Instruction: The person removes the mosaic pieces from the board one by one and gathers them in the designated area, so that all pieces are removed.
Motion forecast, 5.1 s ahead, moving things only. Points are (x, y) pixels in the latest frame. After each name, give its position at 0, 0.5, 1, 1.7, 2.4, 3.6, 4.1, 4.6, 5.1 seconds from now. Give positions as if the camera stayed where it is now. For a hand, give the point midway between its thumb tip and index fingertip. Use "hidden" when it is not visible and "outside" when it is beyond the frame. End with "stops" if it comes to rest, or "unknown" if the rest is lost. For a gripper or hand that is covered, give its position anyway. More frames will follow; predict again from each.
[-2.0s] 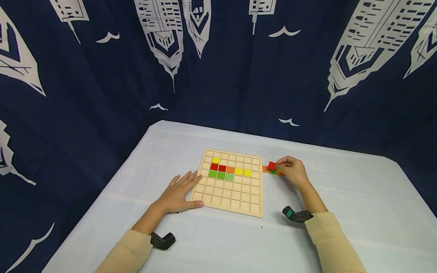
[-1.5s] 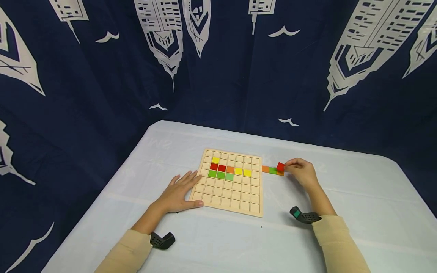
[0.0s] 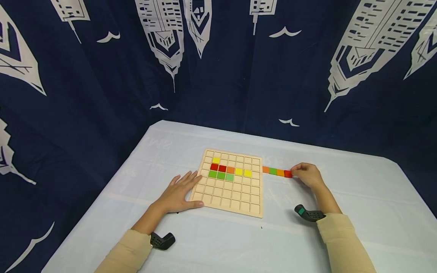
right hand: (296, 172) (297, 170) (292, 169) (279, 163) (251, 154) (222, 160) stops

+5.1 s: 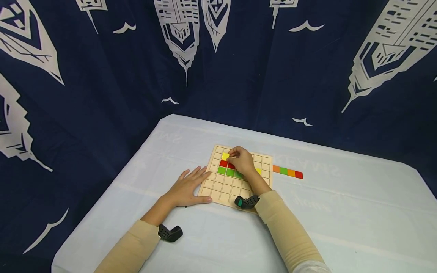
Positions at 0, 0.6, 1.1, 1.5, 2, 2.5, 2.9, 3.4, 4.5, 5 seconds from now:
yellow square mosaic tile: (225, 157) (226, 156) (237, 155) (244, 158) (254, 163) (261, 165) (267, 167) (278, 168) (301, 171) (308, 173)
right hand: (233, 157) (234, 155) (245, 154) (253, 158) (262, 162) (271, 165) (277, 166) (288, 168) (311, 171) (318, 173)

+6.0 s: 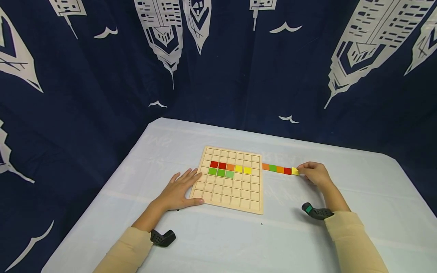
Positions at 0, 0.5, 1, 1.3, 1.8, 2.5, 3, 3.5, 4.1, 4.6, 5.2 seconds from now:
right hand: (302, 169) (301, 171) (300, 172) (298, 169) (283, 165) (267, 165) (257, 169) stops

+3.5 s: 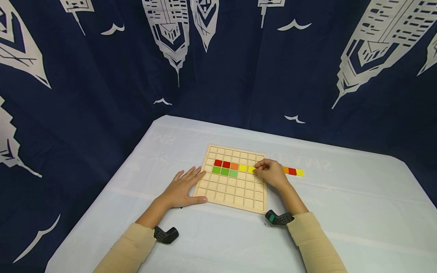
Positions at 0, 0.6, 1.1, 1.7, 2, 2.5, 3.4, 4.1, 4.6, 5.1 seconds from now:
yellow square mosaic tile: (251, 170) (251, 170) (252, 169) (251, 170) (252, 169) (259, 169) (271, 172) stops
right hand: (260, 169) (259, 170) (260, 169) (260, 170) (261, 168) (267, 169) (279, 171) stops

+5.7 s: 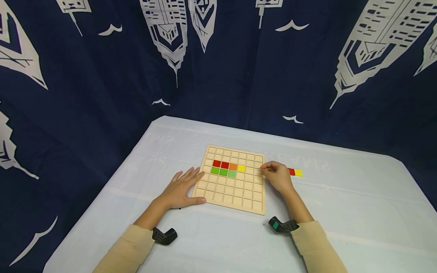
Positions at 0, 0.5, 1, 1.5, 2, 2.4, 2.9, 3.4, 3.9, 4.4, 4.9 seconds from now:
yellow square mosaic tile: (241, 168) (241, 168) (241, 168) (241, 168) (241, 168) (242, 168) (241, 168) (242, 167) (249, 166) (257, 168) (267, 170)
right hand: (266, 169) (258, 168) (252, 167) (250, 168) (248, 168) (248, 169) (249, 168) (250, 167) (257, 165) (266, 167) (276, 169)

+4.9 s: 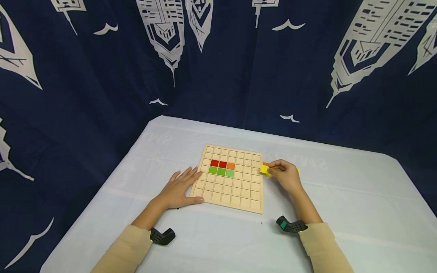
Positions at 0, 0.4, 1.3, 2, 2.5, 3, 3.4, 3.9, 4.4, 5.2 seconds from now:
yellow square mosaic tile: (264, 169) (272, 170) stops
right hand: (273, 168) (280, 168) stops

